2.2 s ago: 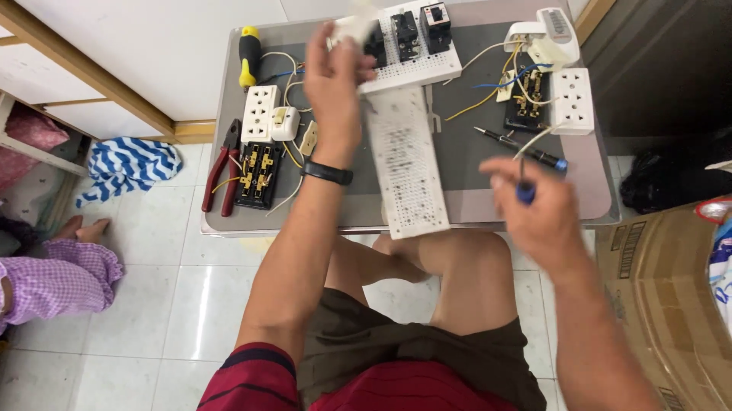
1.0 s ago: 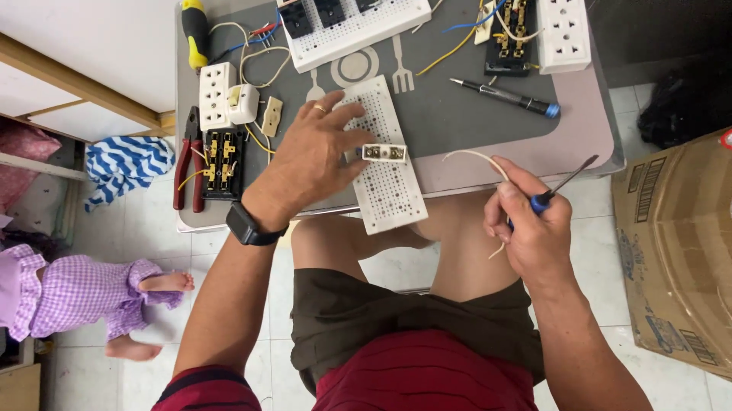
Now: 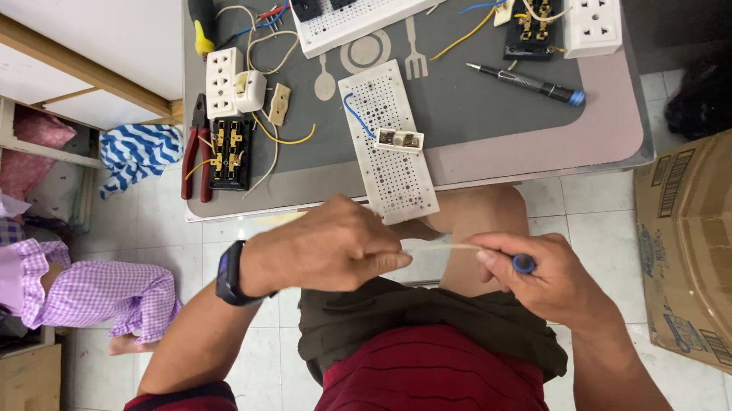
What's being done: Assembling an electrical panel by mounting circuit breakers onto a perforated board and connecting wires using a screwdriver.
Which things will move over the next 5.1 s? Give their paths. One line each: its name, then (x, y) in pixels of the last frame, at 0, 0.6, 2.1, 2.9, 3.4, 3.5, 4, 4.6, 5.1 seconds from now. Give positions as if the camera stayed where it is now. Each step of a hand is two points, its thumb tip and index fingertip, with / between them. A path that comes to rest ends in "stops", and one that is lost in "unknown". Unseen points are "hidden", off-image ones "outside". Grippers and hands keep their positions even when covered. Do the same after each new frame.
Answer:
white fuse holder with blue wire: (399, 140) (399, 140) (399, 148) (392, 150) (391, 149) (391, 147) (390, 146) (388, 150) (393, 146)
blue-handled screwdriver: (522, 263) (529, 138) (457, 125) (405, 112) (401, 98) (391, 94) (423, 92) (407, 123) (410, 109)
left hand: (408, 263)/(377, 264) (372, 162)/(338, 176) (384, 162)/(378, 146) (385, 163)/(379, 142) (382, 161)/(375, 148) (379, 162)/(372, 151) (381, 160)/(375, 142) stops
right hand: (485, 258)/(470, 243) (541, 145)/(537, 134) (424, 98)/(454, 125) (385, 112)/(391, 96) (347, 99)/(331, 105) (338, 102)/(324, 109) (361, 78)/(369, 54) (398, 117)/(358, 83) (389, 120)/(381, 81)

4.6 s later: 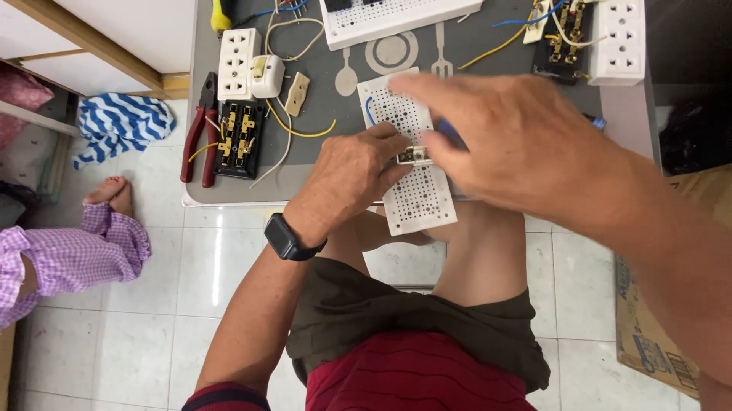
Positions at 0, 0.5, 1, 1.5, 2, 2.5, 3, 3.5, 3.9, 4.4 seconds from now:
blue-handled screwdriver: (446, 131) (446, 116) (443, 119) (447, 122) (507, 91) (469, 105) stops
short white wire: hidden hidden hidden hidden hidden hidden (495, 262) (505, 302) (515, 300) (524, 308)
left hand: (407, 166)/(407, 144) (406, 164)/(403, 145) (408, 163)/(403, 144) (411, 161)/(401, 144) (400, 153)/(394, 110) (506, 218)/(532, 165) (487, 217)/(493, 205) (492, 204)/(498, 214) (427, 194)/(439, 199) (422, 156)/(427, 158)
right hand: (445, 125)/(409, 86) (431, 127)/(430, 86) (448, 119)/(422, 74) (459, 122)/(418, 81) (508, 92)/(494, 76) (471, 200)/(470, 216) (478, 220)/(471, 247) (489, 237)/(479, 274) (500, 250)/(482, 264) (502, 268)/(489, 278)

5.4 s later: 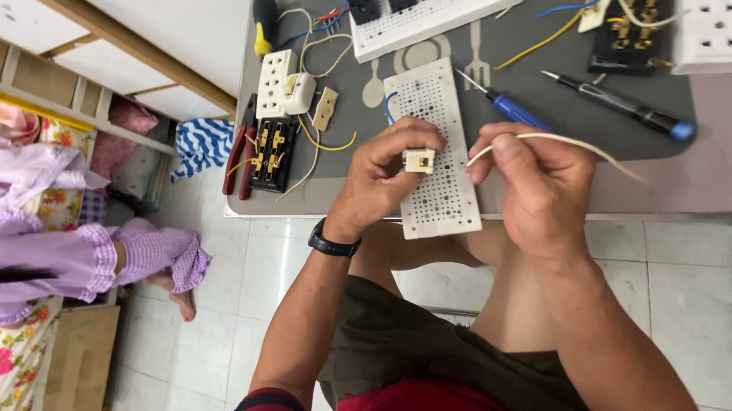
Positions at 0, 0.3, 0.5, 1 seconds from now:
short white wire: (554, 138) (518, 181) (510, 204) (506, 211)
right hand: (499, 141)/(484, 137) (467, 163)/(467, 152) (455, 170)/(460, 161) (454, 166)/(460, 160)

